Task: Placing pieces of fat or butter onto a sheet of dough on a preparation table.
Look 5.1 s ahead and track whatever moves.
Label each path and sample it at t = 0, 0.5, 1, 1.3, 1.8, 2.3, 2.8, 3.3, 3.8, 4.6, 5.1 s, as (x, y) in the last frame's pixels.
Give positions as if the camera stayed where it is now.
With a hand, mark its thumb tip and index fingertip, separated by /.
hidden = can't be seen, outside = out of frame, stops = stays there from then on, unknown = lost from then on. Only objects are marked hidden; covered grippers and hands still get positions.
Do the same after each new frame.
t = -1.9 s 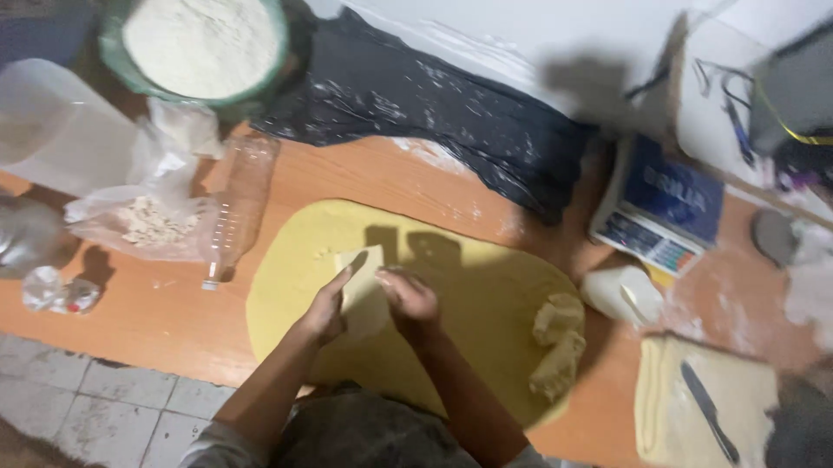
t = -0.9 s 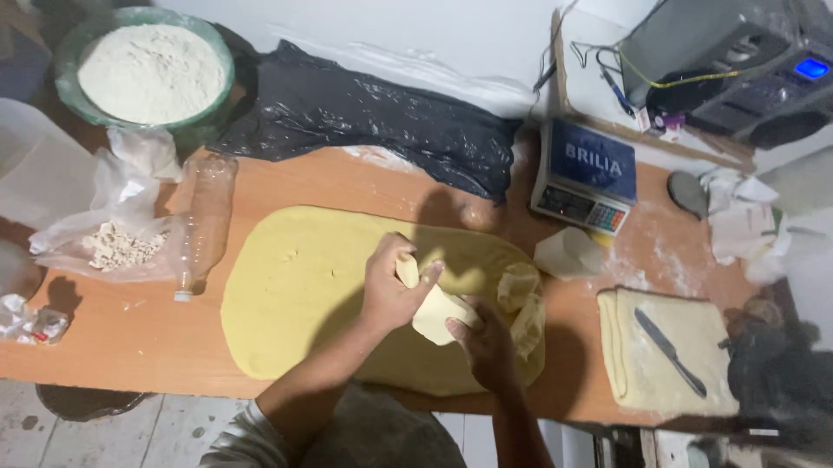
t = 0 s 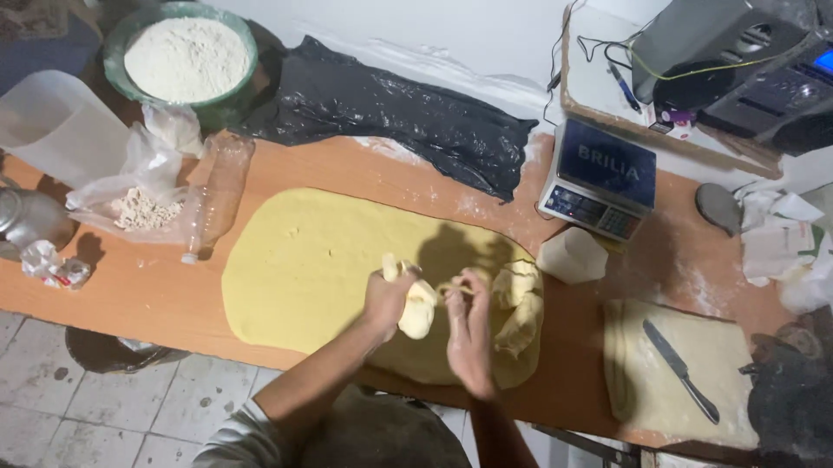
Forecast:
pale yellow lump of butter: (416, 307) (500, 324) (509, 275) (505, 303) (469, 299) (420, 303) (416, 298) (397, 284) (426, 272) (423, 278) (409, 295)
left hand: (416, 272)/(421, 275) (531, 352)/(520, 306) (512, 292)/(506, 262) (514, 298)/(511, 259) (450, 250)/(472, 244) (414, 290)/(416, 289) (401, 244)/(439, 261) (415, 247)/(417, 264) (412, 225)/(423, 240) (415, 223)/(439, 199) (426, 254)/(441, 265)
right hand: (457, 296)/(469, 275) (533, 308)/(548, 261) (519, 309)/(501, 295) (524, 310)/(511, 295) (470, 309)/(490, 289) (409, 294)/(429, 267) (459, 241)/(441, 262) (409, 262)/(419, 210) (417, 296)/(447, 270) (443, 285)/(454, 260) (407, 285)/(436, 236)

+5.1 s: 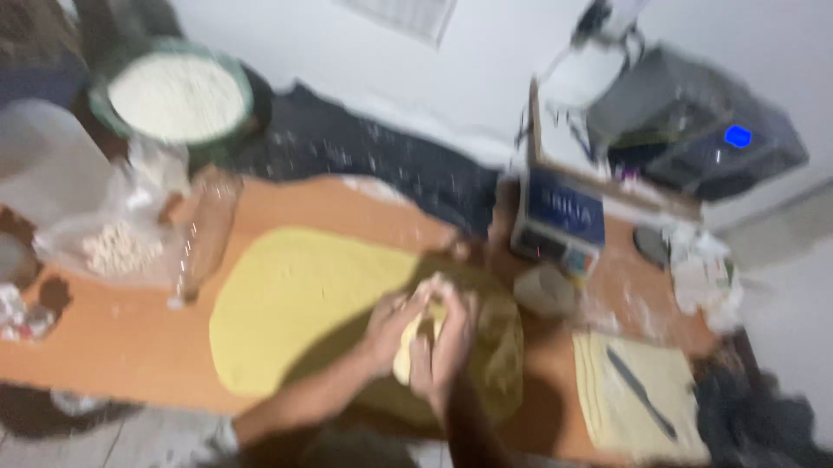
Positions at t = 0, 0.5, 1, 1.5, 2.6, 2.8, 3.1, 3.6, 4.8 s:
pale yellow lump of butter: (414, 341) (427, 311) (437, 302) (435, 299) (521, 347) (524, 334) (469, 323) (455, 327) (443, 324)
left hand: (422, 299)/(433, 309) (418, 305)/(427, 261) (424, 280)/(447, 268) (387, 244)/(412, 252) (508, 301)/(521, 293) (510, 300)/(527, 315) (449, 288)/(453, 309) (451, 278)/(462, 288) (429, 284)/(446, 309)
right hand: (425, 333)/(446, 285) (461, 293)/(432, 290) (464, 302)/(481, 246) (460, 332)/(473, 292) (527, 356)/(546, 293) (529, 345)/(545, 284) (490, 328)/(506, 279) (476, 290)/(444, 316) (491, 283)/(476, 288)

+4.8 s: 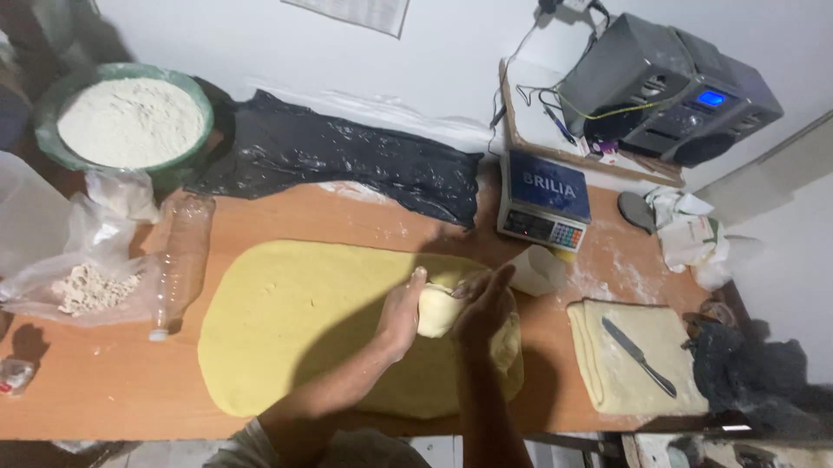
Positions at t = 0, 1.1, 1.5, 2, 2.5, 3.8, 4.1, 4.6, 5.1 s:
pale yellow lump of butter: (437, 311) (439, 359) (424, 359) (384, 354) (380, 379) (401, 345) (394, 354) (408, 362) (385, 380)
left hand: (418, 273)/(440, 295) (436, 309)/(432, 340) (439, 342)/(417, 352) (397, 348)/(374, 335) (382, 373)/(362, 351) (406, 343)/(389, 336) (397, 339)/(376, 331) (419, 361)/(395, 335) (381, 369)/(370, 369)
right hand: (481, 267)/(466, 273) (446, 306)/(435, 309) (445, 317)/(435, 350) (453, 282)/(450, 275) (404, 287)/(409, 274) (410, 304)/(412, 304) (452, 263)/(442, 271) (407, 312)/(412, 319) (415, 326)/(418, 297)

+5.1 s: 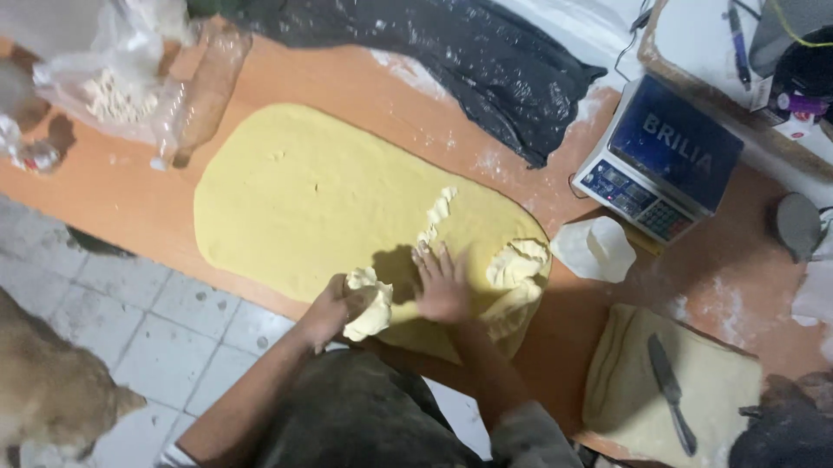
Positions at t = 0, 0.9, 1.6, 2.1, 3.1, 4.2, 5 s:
pale yellow lump of butter: (368, 304) (355, 333) (316, 348) (352, 312) (347, 251) (335, 281) (329, 307)
left hand: (367, 293)/(362, 287) (361, 335)/(341, 276) (313, 352)/(329, 316) (360, 330)/(356, 293) (360, 259)/(347, 234) (334, 284)/(324, 271) (327, 306)/(321, 303)
right hand: (417, 267)/(436, 237) (385, 289)/(408, 312) (367, 345)/(394, 300) (420, 248)/(418, 260) (449, 161)/(448, 152) (374, 242)/(395, 233) (358, 256)/(388, 256)

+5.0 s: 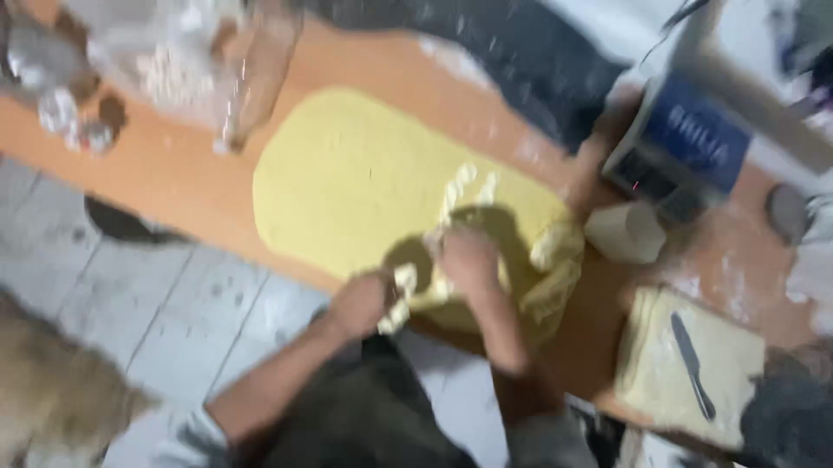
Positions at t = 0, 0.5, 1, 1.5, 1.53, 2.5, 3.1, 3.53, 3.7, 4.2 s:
pale yellow lump of butter: (398, 296) (380, 310) (399, 293) (379, 310) (383, 312) (380, 314) (362, 330) (394, 314) (389, 299) (393, 258)
left hand: (398, 295)/(389, 294) (390, 311)/(380, 277) (404, 304)/(392, 275) (380, 305)/(364, 303) (384, 309)/(373, 297) (382, 310)/(369, 289) (367, 321)/(353, 307) (395, 312)/(381, 296) (395, 294)/(387, 275) (392, 264)/(385, 251)
right hand: (424, 250)/(444, 251) (465, 226)/(494, 200) (426, 264)/(428, 285) (404, 287)/(423, 270) (404, 287)/(418, 271) (414, 301)/(418, 300) (409, 325)/(414, 305) (420, 261)/(416, 275) (492, 176)/(502, 153) (444, 179)/(446, 175)

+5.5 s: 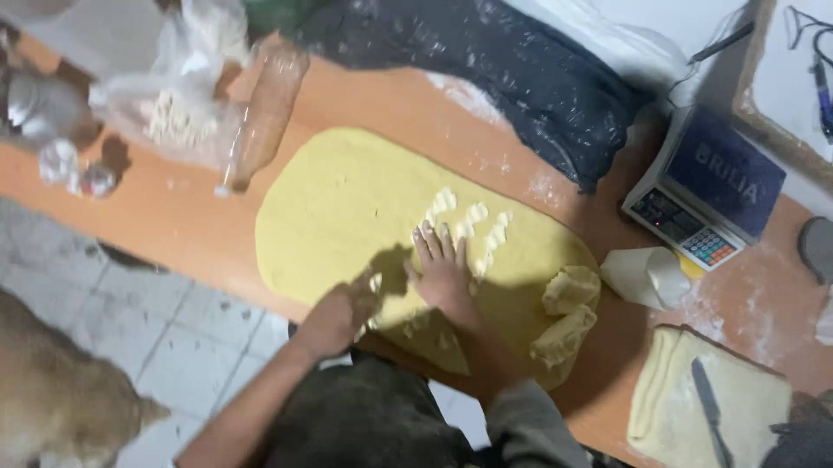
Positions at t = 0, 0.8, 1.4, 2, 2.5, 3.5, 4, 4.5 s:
pale yellow lump of butter: (372, 299) (345, 320) (325, 328) (338, 298) (338, 337) (346, 258) (377, 235) (374, 208)
left hand: (375, 308)/(379, 301) (340, 319)/(336, 312) (334, 329)/(334, 308) (343, 298)/(339, 277) (341, 325)/(327, 322) (343, 270)/(346, 265) (369, 255)/(368, 252) (374, 238)/(377, 224)
right hand: (407, 264)/(416, 226) (381, 283)/(409, 254) (385, 273)/(414, 243) (420, 274)/(420, 266) (362, 302)/(370, 286) (479, 214)/(474, 207) (410, 190)/(422, 175) (436, 158)/(426, 163)

